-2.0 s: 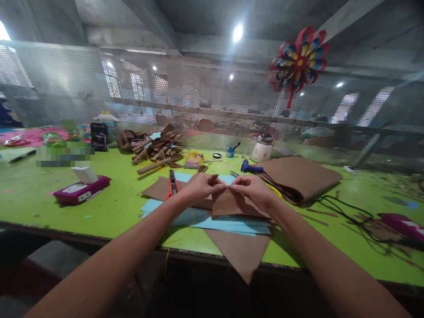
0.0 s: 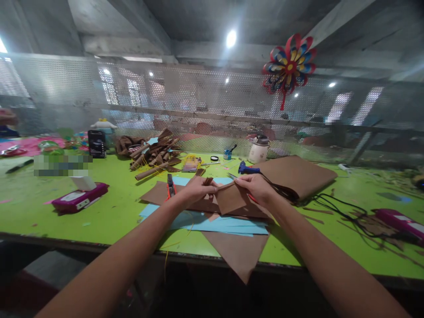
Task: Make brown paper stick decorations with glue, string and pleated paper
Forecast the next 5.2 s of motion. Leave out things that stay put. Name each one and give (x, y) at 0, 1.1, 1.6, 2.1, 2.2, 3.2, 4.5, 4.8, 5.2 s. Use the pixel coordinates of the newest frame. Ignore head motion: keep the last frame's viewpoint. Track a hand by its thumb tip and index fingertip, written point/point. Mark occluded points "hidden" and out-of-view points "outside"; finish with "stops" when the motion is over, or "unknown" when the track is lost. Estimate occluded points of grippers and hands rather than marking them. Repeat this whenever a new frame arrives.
small brown paper sheet: (231, 199) (229, 197) (232, 200) (226, 203) (229, 206) (223, 203) stops
left hand: (220, 191)/(220, 193) (217, 189)/(218, 189) (219, 190)/(223, 191) (219, 181)/(222, 187) (220, 182)/(224, 189) (223, 187)/(214, 194) (223, 193)/(223, 198) (225, 192)/(226, 196) (221, 190)/(218, 193)
right hand: (235, 181)/(232, 187) (236, 179)/(234, 181) (234, 187)/(227, 180) (231, 192)/(229, 193) (229, 194)/(228, 197) (227, 191)/(224, 190) (228, 191)/(229, 194) (227, 190)/(227, 193) (233, 186)/(234, 190)

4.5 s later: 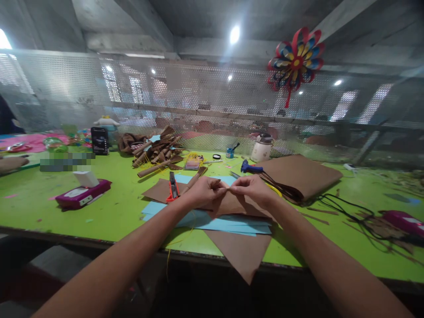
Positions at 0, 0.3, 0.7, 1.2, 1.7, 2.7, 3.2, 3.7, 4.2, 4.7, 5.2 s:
small brown paper sheet: (228, 202) (228, 201) (228, 200) (229, 197) (232, 195) (227, 186) (228, 205) (226, 190) (226, 197) (225, 202) (225, 204)
bunch of folded brown paper strips: (216, 184) (215, 183) (211, 180) (212, 179) (211, 181) (213, 181) (214, 181) (208, 176) (207, 174) (213, 182) (213, 183)
right hand: (231, 189)/(232, 192) (230, 189)/(230, 191) (236, 184)/(237, 188) (234, 184)/(233, 186) (239, 179)/(239, 185) (237, 188)/(234, 189) (231, 194)/(232, 195) (234, 187)/(231, 183) (234, 187)/(230, 186) (230, 189)/(226, 189) (233, 194)/(225, 186)

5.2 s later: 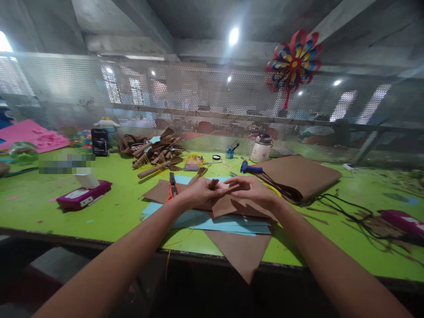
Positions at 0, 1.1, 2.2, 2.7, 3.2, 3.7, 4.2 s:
small brown paper sheet: (225, 204) (227, 202) (228, 201) (232, 199) (232, 199) (235, 196) (237, 193)
right hand: (232, 195)/(225, 187) (229, 188)/(232, 190) (231, 186)/(232, 188) (232, 185)/(235, 188) (238, 182)/(236, 187) (241, 179)/(236, 183) (243, 181)/(234, 174)

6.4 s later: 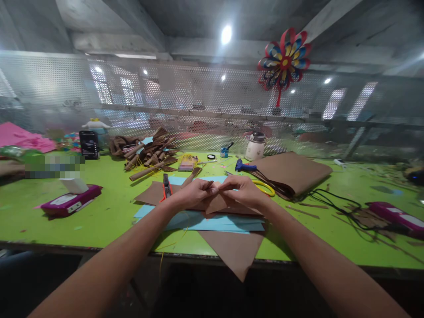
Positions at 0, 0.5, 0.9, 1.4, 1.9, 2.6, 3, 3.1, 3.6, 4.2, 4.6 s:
small brown paper sheet: (217, 202) (220, 202) (222, 201) (223, 201) (226, 201) (227, 194) (225, 197) (225, 196) (225, 196) (222, 202) (219, 191)
bunch of folded brown paper strips: (207, 185) (212, 190) (211, 190) (212, 191) (209, 190) (206, 186) (206, 184) (206, 184) (205, 182) (204, 178) (201, 177)
left hand: (219, 191)/(211, 198) (220, 193)/(214, 200) (218, 193)/(212, 200) (220, 195)/(212, 203) (221, 193)/(211, 205) (218, 191)/(210, 197) (217, 189)/(210, 197) (218, 190)/(212, 197) (217, 189)/(217, 191) (216, 182)/(217, 188) (217, 186)/(214, 186)
right hand: (226, 192)/(217, 190) (224, 191)/(225, 195) (226, 190)/(226, 192) (223, 192)/(226, 196) (230, 187)/(235, 195) (233, 178)/(232, 185) (229, 185)/(227, 188) (230, 184)/(229, 188) (233, 183)/(224, 178) (224, 195)/(225, 199) (225, 189)/(219, 186)

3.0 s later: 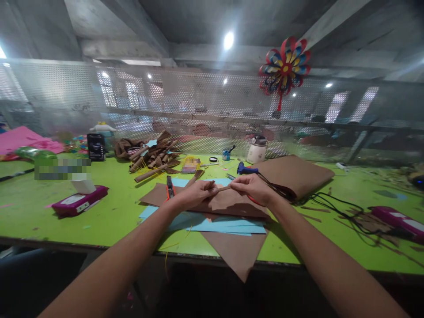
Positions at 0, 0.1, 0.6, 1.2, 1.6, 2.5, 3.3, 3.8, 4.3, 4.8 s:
small brown paper sheet: (227, 198) (228, 198) (228, 197) (224, 203) (222, 192) (219, 200) (223, 198) (222, 199) (223, 199) (226, 195)
bunch of folded brown paper strips: (209, 185) (209, 185) (208, 184) (207, 179) (204, 178) (208, 183) (210, 184) (211, 187) stops
left hand: (220, 190)/(212, 198) (220, 192)/(215, 198) (220, 190)/(220, 192) (219, 183)/(220, 190) (220, 187)/(217, 187) (220, 190)/(214, 198) (220, 189)/(219, 195) (221, 192)/(220, 196) (221, 192)/(213, 200) (219, 190)/(213, 198)
right hand: (232, 187)/(230, 190) (233, 186)/(231, 189) (236, 185)/(227, 180) (227, 196)/(227, 200) (227, 191)/(222, 187) (224, 192)/(220, 188) (226, 187)/(229, 194) (226, 191)/(223, 193) (226, 193)/(225, 196) (230, 187)/(233, 191)

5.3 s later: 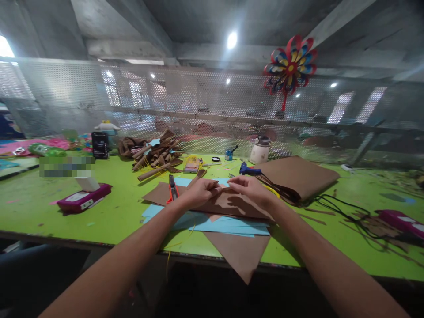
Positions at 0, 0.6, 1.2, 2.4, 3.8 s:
small brown paper sheet: (227, 194) (228, 187) (228, 183) (221, 198) (224, 202)
left hand: (222, 190)/(216, 197) (222, 186)/(218, 194) (227, 192)/(227, 199) (221, 190)/(214, 197) (223, 198)/(219, 200)
right hand: (231, 186)/(229, 186) (241, 175)/(237, 179) (236, 188)/(230, 188) (230, 193)/(223, 192) (228, 193)/(227, 194)

